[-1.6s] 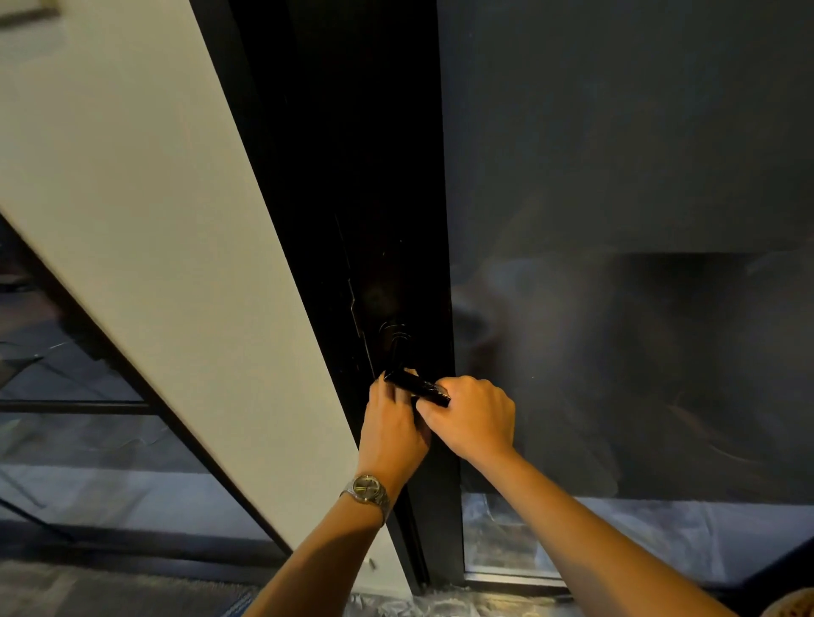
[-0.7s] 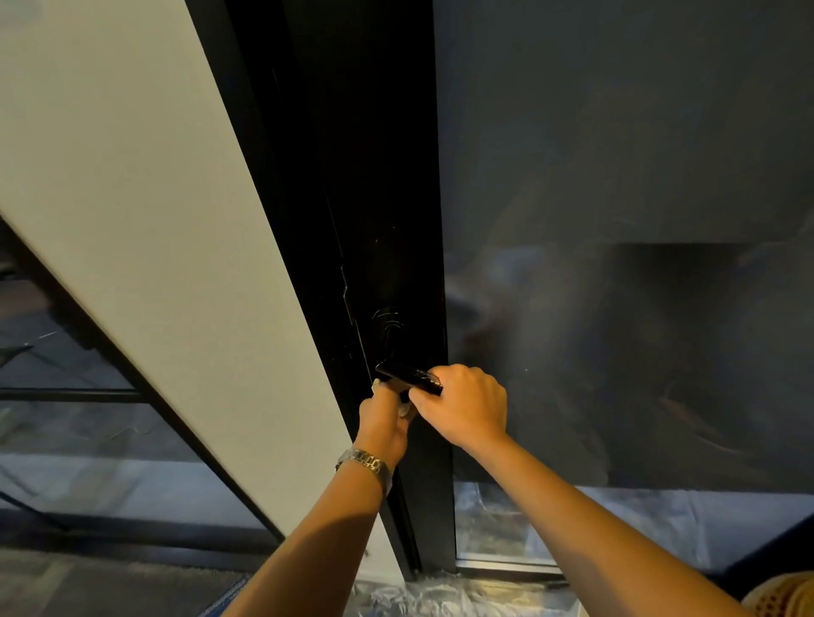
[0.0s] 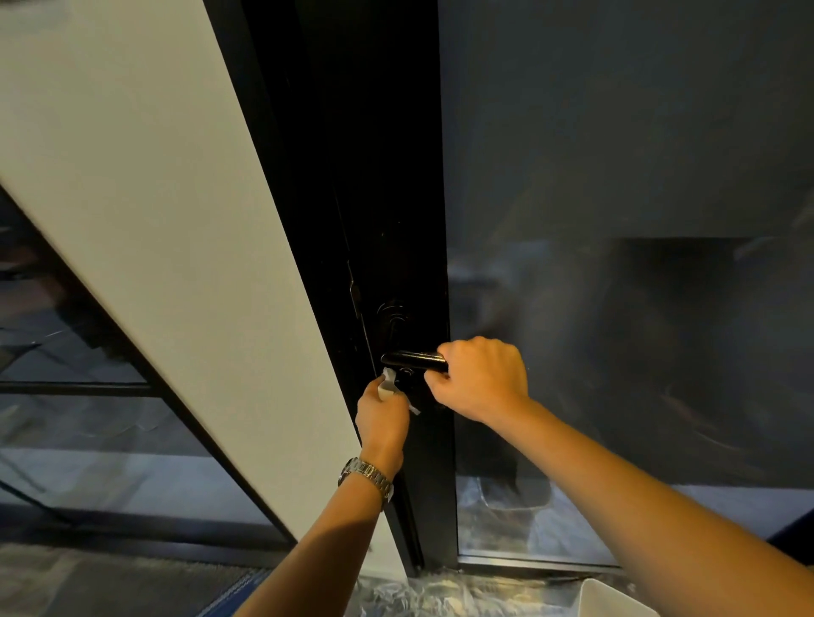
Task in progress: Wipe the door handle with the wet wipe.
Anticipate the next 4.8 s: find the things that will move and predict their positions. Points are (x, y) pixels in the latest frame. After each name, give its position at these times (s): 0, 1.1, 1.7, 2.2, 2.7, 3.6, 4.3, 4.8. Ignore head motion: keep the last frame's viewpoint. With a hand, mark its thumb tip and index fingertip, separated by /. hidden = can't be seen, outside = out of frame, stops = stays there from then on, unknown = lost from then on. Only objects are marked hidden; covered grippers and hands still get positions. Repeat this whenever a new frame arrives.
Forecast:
white wet wipe: (390, 385) (402, 379) (417, 385) (417, 397) (396, 380) (414, 384) (423, 404) (419, 394)
left hand: (395, 393)/(391, 379) (421, 416)/(422, 383) (422, 384)/(418, 374) (416, 390)/(426, 361) (387, 376)/(393, 358) (417, 386)/(412, 359) (423, 394)/(436, 363) (417, 387)/(428, 369)
right hand: (427, 360)/(444, 370) (420, 346)/(450, 376) (444, 331)/(450, 370) (441, 328)/(461, 367) (444, 329)/(455, 368) (443, 328)/(465, 369) (438, 349)/(448, 391) (437, 351)/(448, 390)

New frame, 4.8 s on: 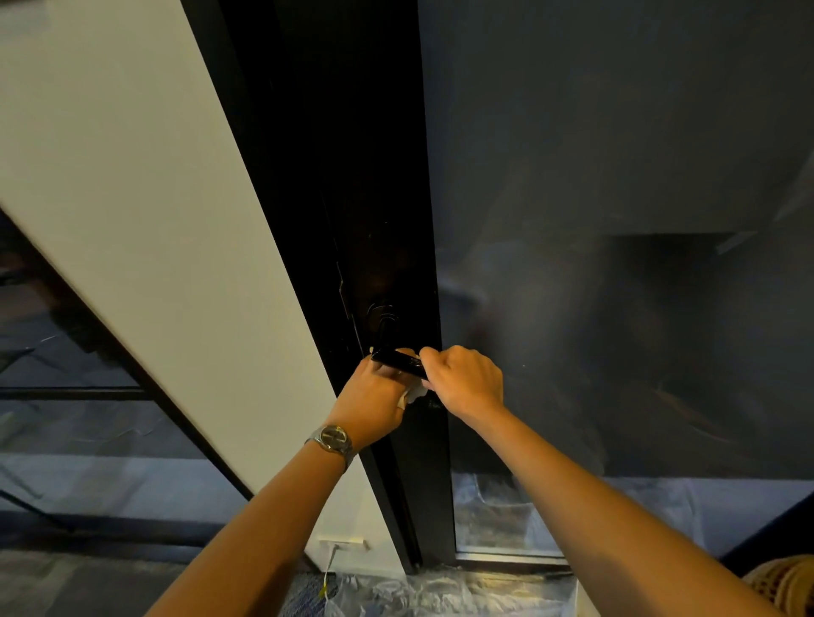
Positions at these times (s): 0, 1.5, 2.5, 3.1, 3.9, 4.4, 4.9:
white wet wipe: (411, 393) (410, 396) (433, 417) (436, 391) (431, 388) (421, 370) (430, 376)
black lever door handle: (427, 370) (432, 357) stops
left hand: (408, 386)/(419, 368) (399, 404)/(405, 387) (414, 405)/(417, 407) (414, 350)/(418, 333) (415, 354)/(415, 337) (397, 337)/(413, 314) (395, 329)/(389, 315)
right hand: (426, 350)/(437, 389) (429, 331)/(444, 371) (443, 400)/(438, 408) (446, 371)/(447, 369) (433, 367)/(434, 366) (411, 358)/(413, 359) (420, 398)/(416, 363)

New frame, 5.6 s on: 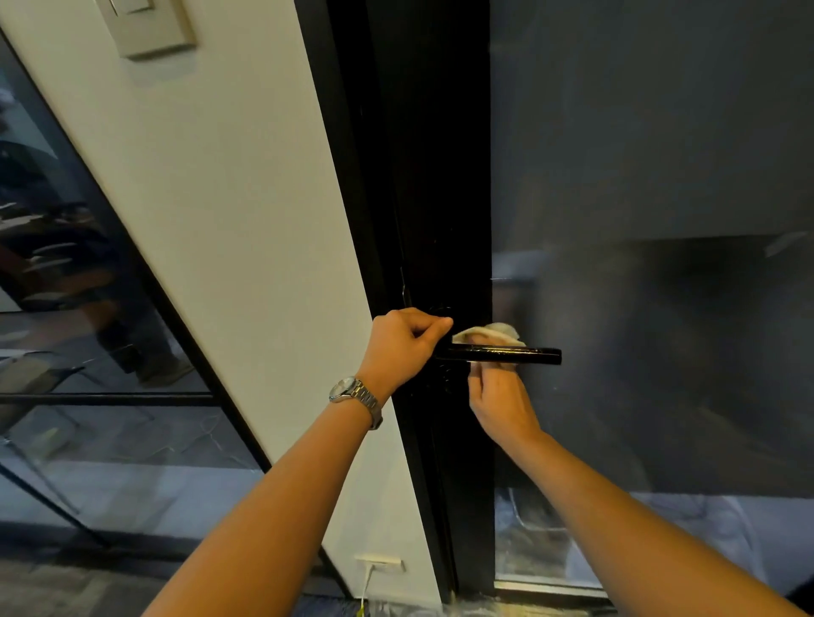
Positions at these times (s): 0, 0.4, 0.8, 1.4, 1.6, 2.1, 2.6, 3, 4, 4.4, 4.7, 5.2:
white wet wipe: (488, 337) (427, 381) (456, 369) (451, 377) (452, 373) (460, 373) (463, 371) (469, 398) (448, 372) (465, 393) (476, 380) (431, 388)
left hand: (447, 319)/(448, 322) (444, 320)/(447, 326) (442, 321)/(445, 323) (422, 336)/(428, 320) (415, 380)/(425, 364) (441, 392)/(443, 369) (455, 369)/(459, 350) (461, 387)/(466, 364) (440, 322)/(459, 305) (447, 336)/(455, 323) stops
right hand: (471, 364)/(469, 358) (435, 398)/(423, 356) (438, 387)/(437, 354) (428, 440)/(435, 380) (434, 394)/(436, 355) (456, 387)/(449, 361) (468, 385)/(460, 353) (471, 391)/(459, 387) (453, 390)/(456, 360) (458, 392)/(460, 391) (493, 359)/(483, 363) (432, 409)/(424, 358)

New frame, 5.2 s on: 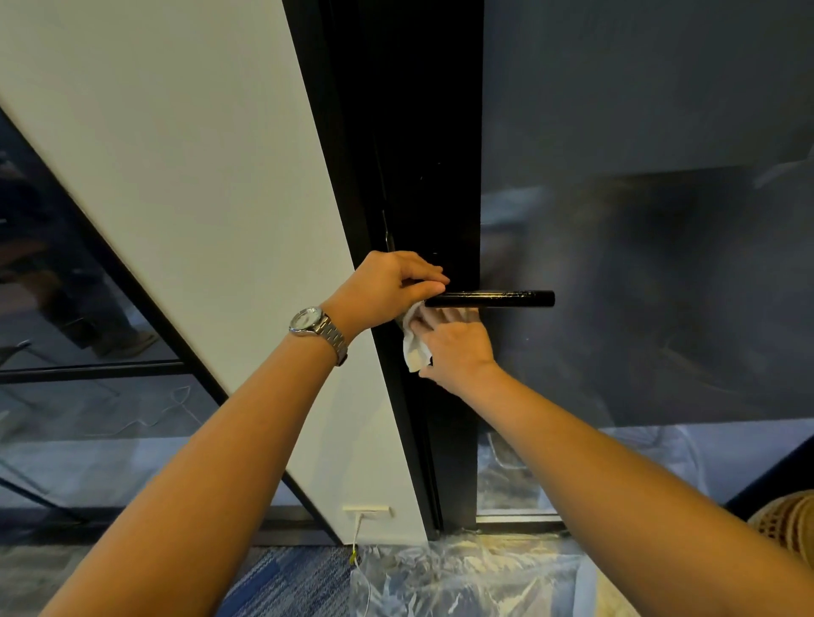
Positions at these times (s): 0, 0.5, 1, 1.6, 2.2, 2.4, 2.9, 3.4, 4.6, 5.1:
white wet wipe: (418, 340) (425, 326) (446, 324) (447, 345) (426, 326) (428, 321) (426, 323) (421, 351) (432, 330) (512, 292)
left hand: (439, 284)/(445, 273) (435, 288)/(445, 274) (435, 289)/(445, 274) (435, 288)/(445, 273) (432, 289)/(442, 274) (433, 290)/(443, 273) (432, 288)/(442, 272) (435, 289)/(444, 271) (433, 291)/(443, 272) (433, 286)/(415, 267)
right hand: (420, 361)/(409, 309) (433, 375)/(421, 324) (433, 340)/(448, 310) (455, 337)/(451, 339) (419, 329)/(415, 297) (424, 322)/(425, 300) (430, 320)/(428, 309) (445, 344)/(436, 329) (446, 345)/(433, 331) (522, 311)/(521, 294)

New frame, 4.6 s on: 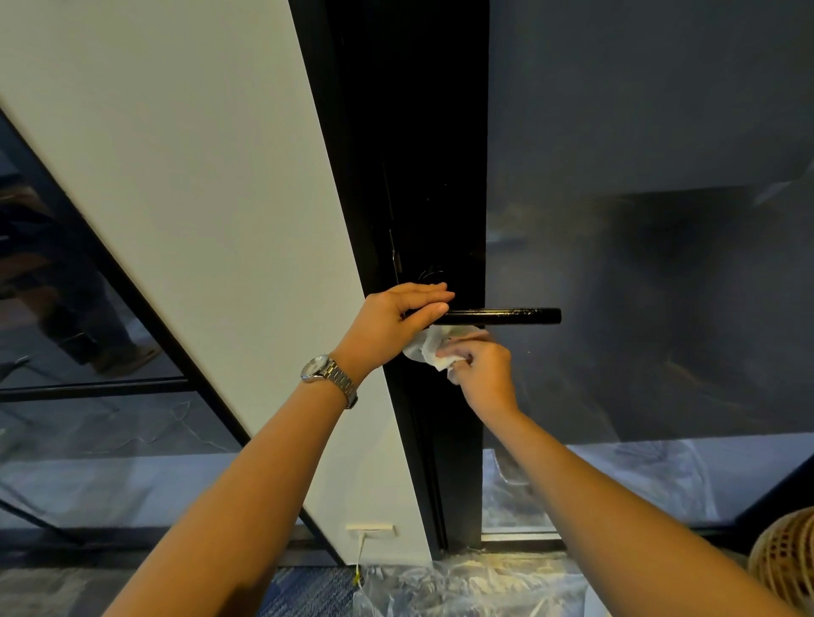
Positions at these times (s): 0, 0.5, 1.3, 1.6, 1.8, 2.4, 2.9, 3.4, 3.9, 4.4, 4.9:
white wet wipe: (439, 346) (518, 308) (469, 280) (401, 270) (418, 309) (423, 320) (429, 336) (424, 309) (422, 332) (447, 343) (444, 341)
left hand: (441, 308)/(450, 289) (440, 303)/(422, 284) (473, 288)/(467, 260) (385, 260)/(390, 255) (408, 277)/(406, 275) (413, 265)/(407, 270) (411, 288)/(407, 286) (413, 260)/(414, 265) (405, 279)/(405, 274) (434, 329)/(434, 323) (437, 354)/(435, 342)
right hand: (453, 360)/(440, 347) (528, 327)/(528, 311) (463, 277)/(455, 265) (444, 306)/(455, 282) (430, 314)/(449, 302) (423, 313)/(446, 313) (422, 312)/(446, 311) (422, 314)/(445, 318) (424, 313)/(446, 314) (432, 310)/(454, 319) (432, 310)/(448, 311)

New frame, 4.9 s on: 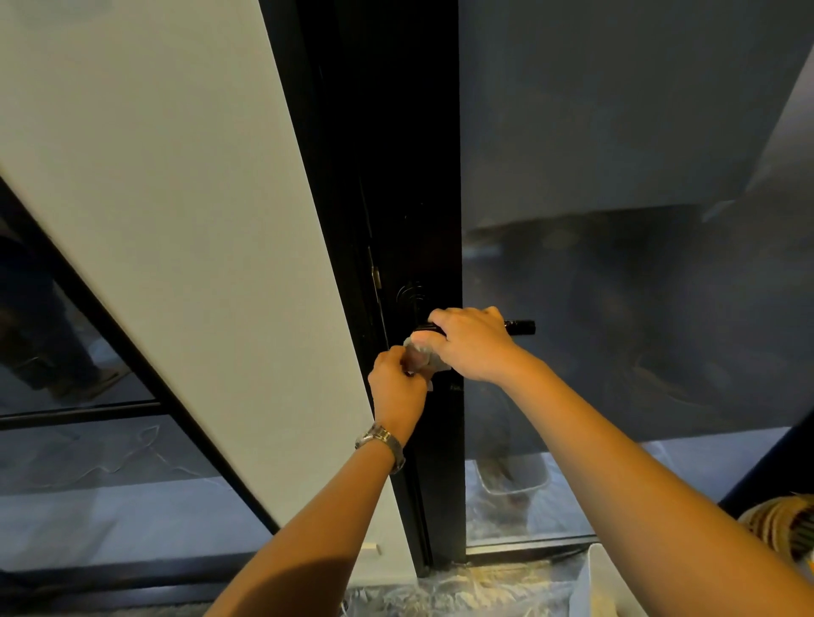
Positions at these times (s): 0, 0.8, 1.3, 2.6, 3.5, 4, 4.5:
white wet wipe: (425, 356) (426, 373) (435, 352) (438, 359) (418, 382) (397, 339) (401, 307)
left hand: (418, 369)/(416, 357) (434, 393)/(436, 366) (424, 358)/(425, 342) (426, 364)/(416, 341) (423, 364)/(428, 351) (415, 344)/(416, 352) (380, 290)/(387, 288)
right hand: (412, 326)/(428, 326) (434, 330)/(425, 314) stops

